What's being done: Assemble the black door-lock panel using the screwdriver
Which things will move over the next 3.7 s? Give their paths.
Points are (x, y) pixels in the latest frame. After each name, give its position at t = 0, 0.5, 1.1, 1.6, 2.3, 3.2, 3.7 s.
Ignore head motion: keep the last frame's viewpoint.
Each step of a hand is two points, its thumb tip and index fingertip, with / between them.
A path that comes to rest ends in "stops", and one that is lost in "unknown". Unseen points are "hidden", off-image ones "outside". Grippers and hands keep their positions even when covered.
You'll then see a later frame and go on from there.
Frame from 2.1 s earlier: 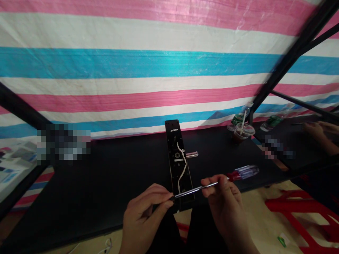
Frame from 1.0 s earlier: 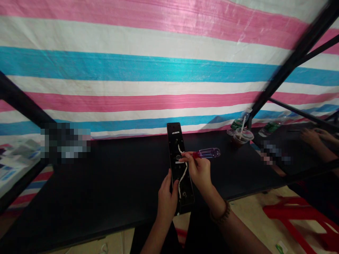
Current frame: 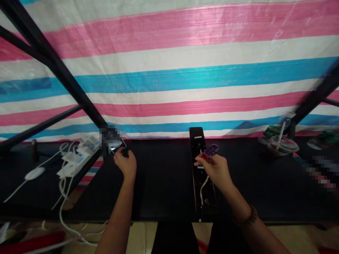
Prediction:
screwdriver with purple and red handle: (206, 155) (214, 158) (207, 155) (208, 156) (207, 154) (206, 153) (212, 154)
left hand: (131, 151)/(125, 147) (110, 134)/(108, 135) (196, 173)/(195, 163) stops

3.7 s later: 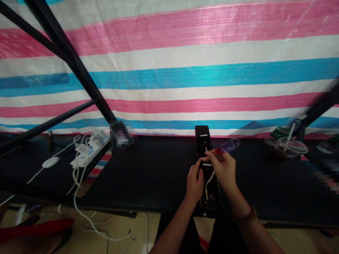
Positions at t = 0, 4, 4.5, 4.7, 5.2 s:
screwdriver with purple and red handle: (218, 151) (240, 170) stops
left hand: (200, 170)/(202, 160) (245, 246)/(250, 238) (246, 244)/(248, 236) (242, 234)/(247, 235) (190, 181)/(196, 180)

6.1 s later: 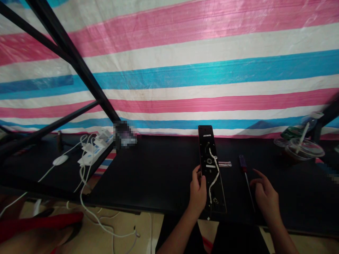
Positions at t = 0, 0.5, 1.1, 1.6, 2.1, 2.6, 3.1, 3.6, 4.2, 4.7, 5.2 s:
screwdriver with purple and red handle: (245, 172) (246, 173) (268, 160) (233, 155) (230, 162) (223, 151) (221, 150) (220, 149) (248, 150) (270, 155) (252, 131)
left hand: (203, 175)/(202, 167) (203, 176)/(201, 167) (205, 175)/(201, 166) (206, 174)/(202, 166) (206, 174)/(202, 166) (205, 174)/(202, 166) (206, 174)/(202, 166) (206, 174)/(201, 166) (204, 164)/(203, 156) (185, 167)/(187, 163) (203, 176)/(201, 165)
right hand: (255, 180)/(254, 171) (242, 178)/(243, 177) (241, 159)/(236, 159) (217, 157)/(212, 163) (218, 163)/(209, 162) (208, 153)/(208, 156) (208, 152)/(207, 153) (209, 152)/(206, 151) (229, 153)/(224, 151) (250, 152)/(246, 154) (240, 130)/(233, 133)

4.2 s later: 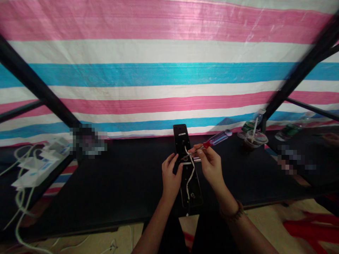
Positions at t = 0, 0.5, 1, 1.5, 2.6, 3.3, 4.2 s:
screwdriver with purple and red handle: (206, 145) (226, 147) (213, 128) (197, 112) (189, 106) stops
left hand: (180, 163)/(179, 156) (163, 169)/(164, 165) (180, 176)/(178, 165) (182, 180)/(181, 167) stops
right hand: (199, 150)/(195, 149) (217, 147)/(214, 148) (208, 128)/(204, 131) (193, 112)/(190, 116) (186, 110)/(183, 110) stops

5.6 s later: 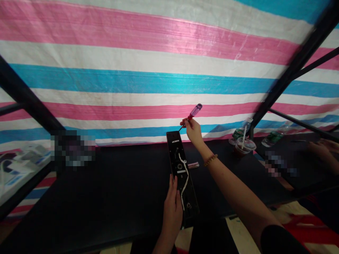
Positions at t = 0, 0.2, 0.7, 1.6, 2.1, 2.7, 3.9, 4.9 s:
screwdriver with purple and red handle: (190, 118) (188, 117) (190, 118) (181, 122) (182, 115) (184, 116) (225, 174) (209, 168)
left hand: (176, 190)/(176, 176) (176, 190)/(176, 176) (176, 190)/(176, 176) (177, 191)/(177, 176) (177, 190)/(176, 176) (177, 190)/(176, 176) (164, 190)/(163, 185) (172, 193)/(173, 183)
right hand: (184, 120)/(183, 122) (183, 120)/(182, 122) (185, 120)/(183, 122) (178, 124)/(176, 125) (180, 120)/(177, 119) (181, 120)/(179, 121) (219, 175)/(217, 177) (177, 151)/(174, 148)

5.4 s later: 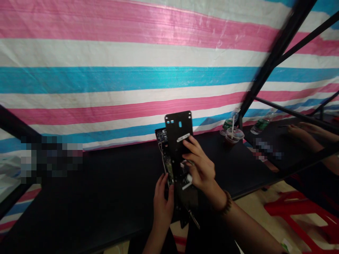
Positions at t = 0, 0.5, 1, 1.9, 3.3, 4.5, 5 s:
black lock back plate: (183, 162) (243, 183) (222, 168) (219, 166) stops
white connector cable: (189, 178) (189, 178) (189, 178) (189, 178) (189, 172) hidden (193, 152)
small metal lock bracket: hidden (172, 166) (159, 198) stops
left hand: (170, 185)/(168, 174) (170, 164)/(170, 160) (157, 195)/(157, 190) (161, 142)/(161, 145) (178, 187)/(172, 175) (179, 187)/(172, 176) unknown
right hand: (187, 165)/(181, 161) (237, 151)/(231, 149) (211, 147)/(209, 147) (196, 168)/(194, 167) (169, 144)/(170, 142) (177, 131)/(174, 129) (187, 165)/(183, 166)

